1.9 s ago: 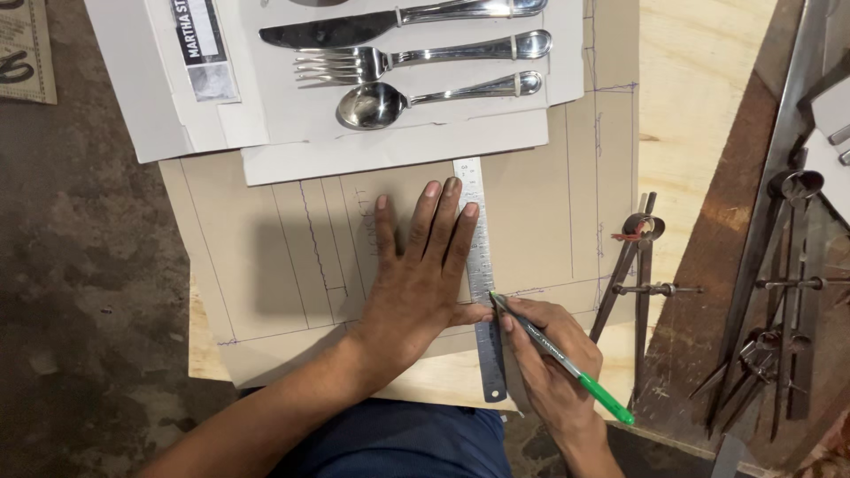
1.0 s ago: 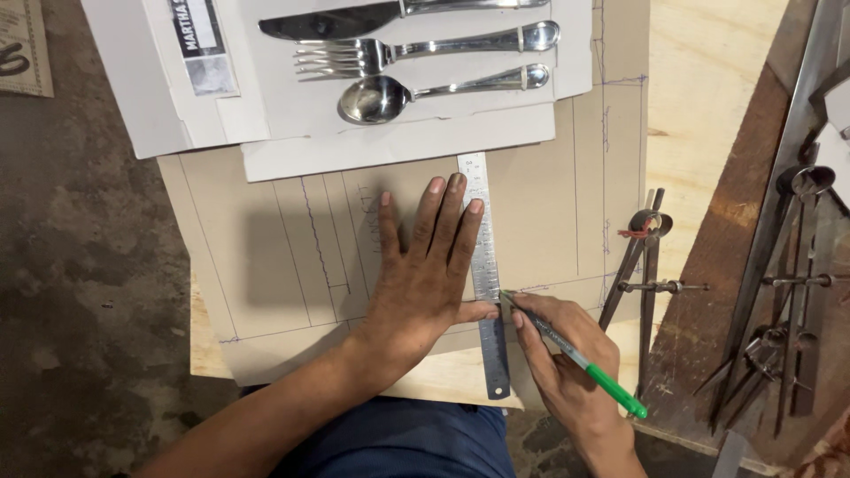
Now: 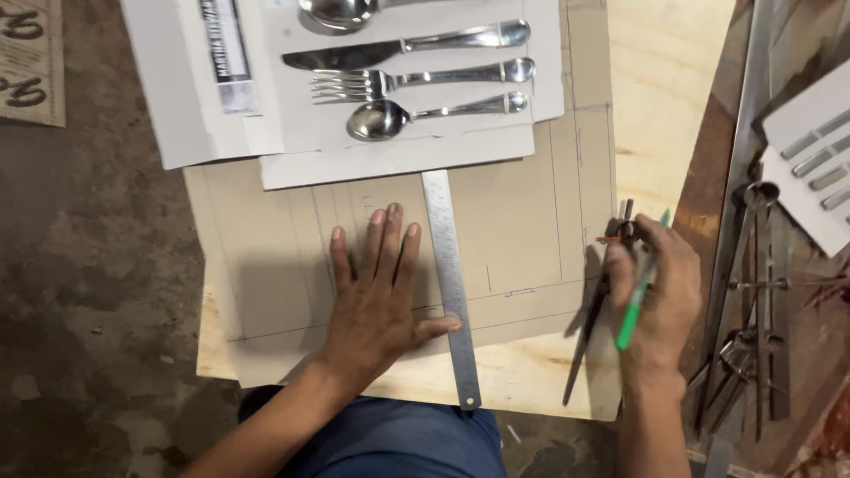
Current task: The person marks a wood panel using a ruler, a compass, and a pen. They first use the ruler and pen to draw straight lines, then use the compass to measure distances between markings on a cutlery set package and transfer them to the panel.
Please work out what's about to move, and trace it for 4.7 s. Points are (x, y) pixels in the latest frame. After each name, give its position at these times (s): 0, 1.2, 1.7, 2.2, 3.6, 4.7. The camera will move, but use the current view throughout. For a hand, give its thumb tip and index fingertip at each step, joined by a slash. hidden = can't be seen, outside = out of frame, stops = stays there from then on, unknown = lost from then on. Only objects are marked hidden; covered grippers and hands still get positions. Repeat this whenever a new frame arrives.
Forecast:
green pen: (643, 281) (703, 226) (551, 337) (671, 270) outside outside
short steel ruler: (452, 289) (460, 343) (460, 343) (649, 211) (593, 93) (593, 93)
metal compass with red string: (608, 289) (642, 250) (530, 330) (631, 279) (489, 20) (481, 20)
white Martha Stewart cutlery set package: (365, 60) (365, 60) (397, 109) (366, 137) (363, 154) (363, 154)
left hand: (460, 332)/(410, 230) (416, 140)/(413, 107) outside outside/(394, 6) outside/(483, 25) outside/(484, 21)
right hand: (615, 253)/(644, 228) (640, 197)/(686, 125) (502, 321)/(506, 283) (626, 254)/(649, 243) outside outside

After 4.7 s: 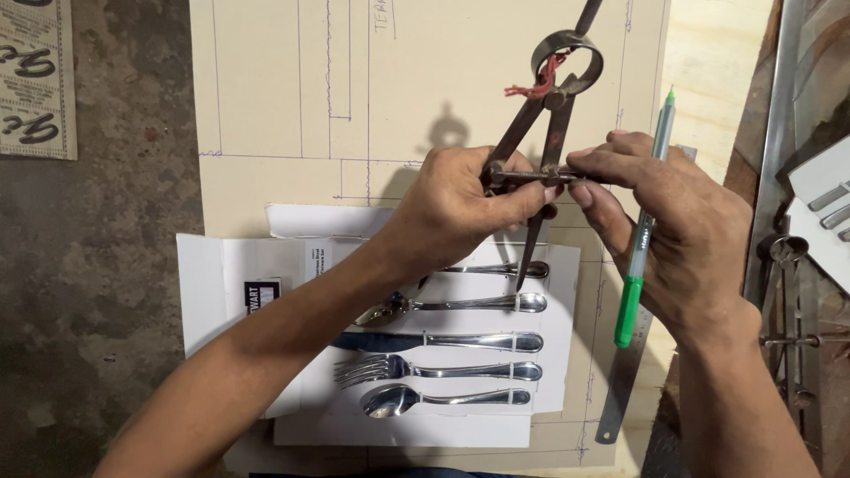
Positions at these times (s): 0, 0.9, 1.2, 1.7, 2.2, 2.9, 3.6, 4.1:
green pen: (645, 223) (646, 223) (646, 221) (658, 230) (678, 214) (687, 221) stops
metal compass with red string: (531, 166) (531, 168) (531, 170) (545, 182) (553, 174) (562, 182) stops
left hand: (539, 194)/(539, 209) (539, 199)/(530, 216) (541, 198)/(530, 215) (557, 212)/(544, 212) (550, 218)/(548, 214) (547, 221)/(554, 220) (547, 218)/(558, 216) (554, 209)/(551, 219)
right hand: (572, 188)/(583, 161) (573, 190)/(582, 162) (571, 190)/(580, 165) (588, 194)/(590, 173) (603, 200)/(605, 172) (610, 205)/(616, 186) (614, 211)/(617, 187) (620, 206)/(628, 184)

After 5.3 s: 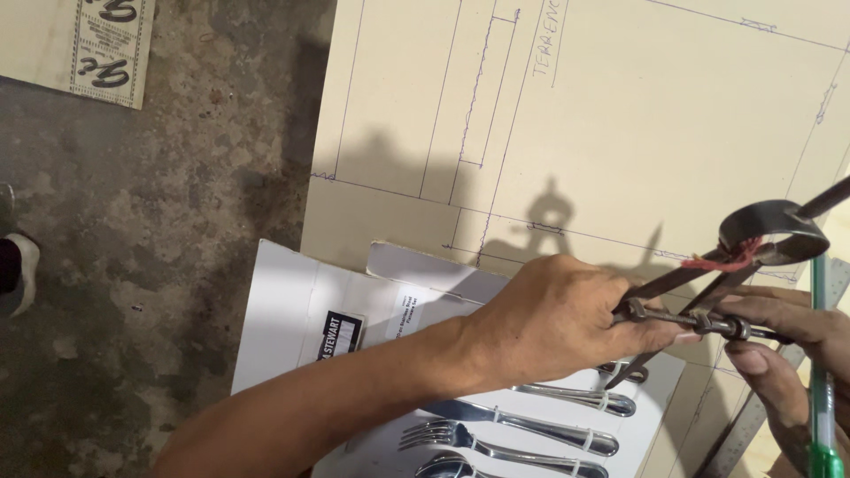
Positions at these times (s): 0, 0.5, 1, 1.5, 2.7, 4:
green pen: (819, 372) (819, 395) outside outside (810, 378) (789, 416)
metal compass with red string: (684, 300) (684, 304) (696, 346) (689, 331) (703, 312) (691, 298)
left hand: (676, 344)/(680, 295) (675, 338)/(668, 303) (652, 376)/(617, 349) (504, 351)/(519, 331) (696, 366)/(677, 335) (680, 341)/(666, 316)
right hand: (738, 338)/(747, 306) (723, 340)/(737, 318) (731, 350)/(838, 251) (722, 317)/(833, 248) (737, 258)/(794, 217) (707, 342)/(735, 316)

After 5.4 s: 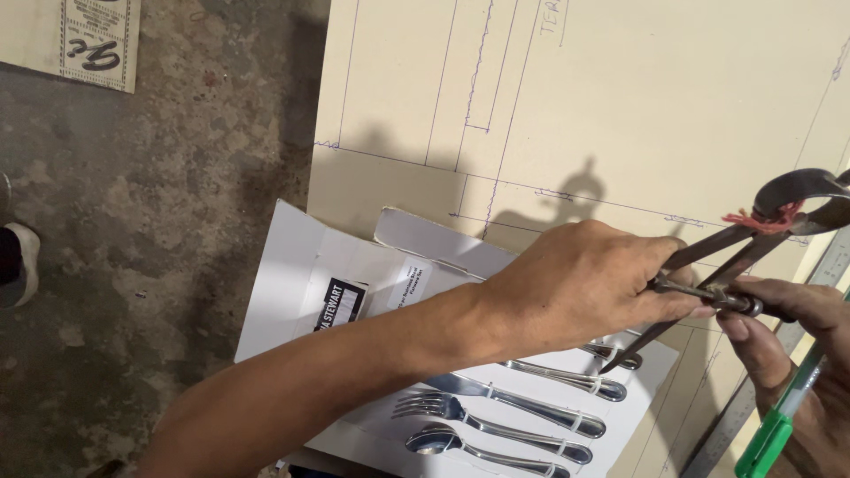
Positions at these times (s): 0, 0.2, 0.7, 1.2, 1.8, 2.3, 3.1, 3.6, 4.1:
green pen: (801, 385) (801, 373) (782, 349) (774, 348) (801, 362) (805, 364) (801, 383) outside outside
metal compass with red string: (704, 272) (698, 275) (656, 266) (651, 263) (676, 280) (696, 268) (704, 289) outside outside
white Martha Stewart cutlery set package: (454, 376) (454, 376) (454, 376) (454, 376) (454, 376) (454, 376) (454, 376) (468, 402) (580, 420)
left hand: (694, 314)/(672, 292) (698, 312)/(678, 285) (670, 304)/(653, 297) (675, 300)/(683, 288) (681, 314)/(678, 283) (687, 307)/(676, 289) (692, 333)/(680, 298) (534, 330)/(572, 284) (699, 366)/(708, 325)
right hand: (728, 316)/(749, 297) (722, 310)/(744, 287) (691, 317)/(723, 281) (686, 319)/(712, 283) (711, 333)/(737, 289) (724, 310)/(738, 280) (718, 323)/(755, 284) outside outside

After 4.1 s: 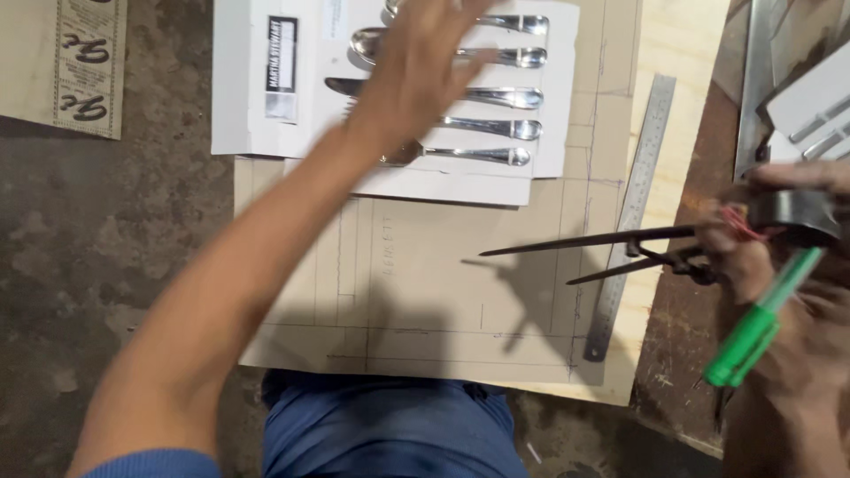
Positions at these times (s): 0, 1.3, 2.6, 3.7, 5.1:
green pen: (784, 292) (614, 217) (631, 233) (619, 213) (782, 338)
metal compass with red string: (671, 250) (547, 210) (560, 211) (545, 215) (722, 240)
white Martha Stewart cutlery set package: (398, 86) (348, 50) stops
tan panel with drawn lines: (425, 173) (425, 173) (425, 173) (425, 173) (419, 190)
left hand: (485, 56)/(477, 27) (448, 268)/(445, 261) (449, 269)/(446, 260) (452, 271)/(448, 266) (444, 280)/(450, 235)
right hand: (723, 236)/(752, 186) (554, 185)/(594, 134) (586, 206)/(611, 159) (554, 188)/(585, 138) (748, 158)/(776, 128)

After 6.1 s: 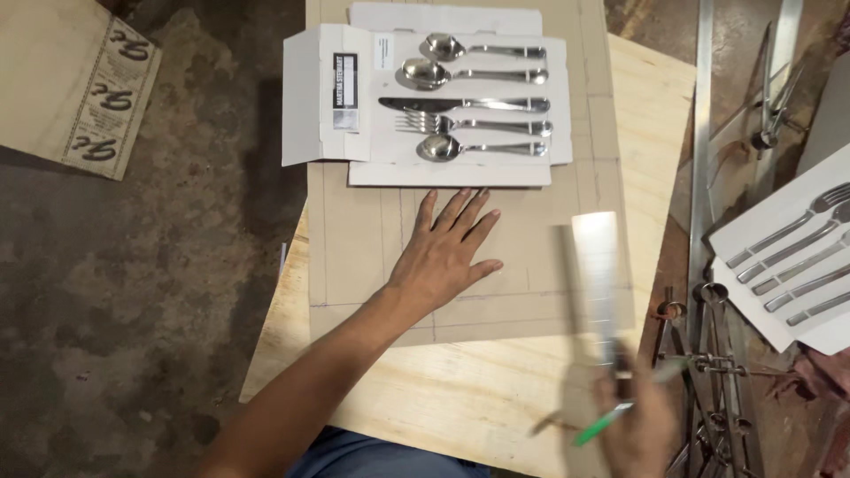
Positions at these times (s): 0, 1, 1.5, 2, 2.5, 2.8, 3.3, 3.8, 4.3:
green pen: (630, 404) (576, 302) (567, 308) (568, 306) (570, 303) (575, 271) (567, 274) (568, 271) (561, 294)
short steel ruler: (602, 299) (505, 258) (510, 250) (511, 251) (512, 255) (513, 257) (512, 251) (508, 257) (506, 255)
tan panel with drawn lines: (465, 139) (463, 182) stops
left hand: (494, 264)/(489, 212) (508, 293)/(494, 209) stops
right hand: (596, 370)/(613, 339) (527, 283)/(528, 279) (522, 285)/(525, 276) (523, 283)/(523, 275) (523, 281)/(524, 275) (530, 259)/(529, 252) (523, 257)/(524, 248) (535, 259)/(536, 249) (525, 280)/(526, 267)

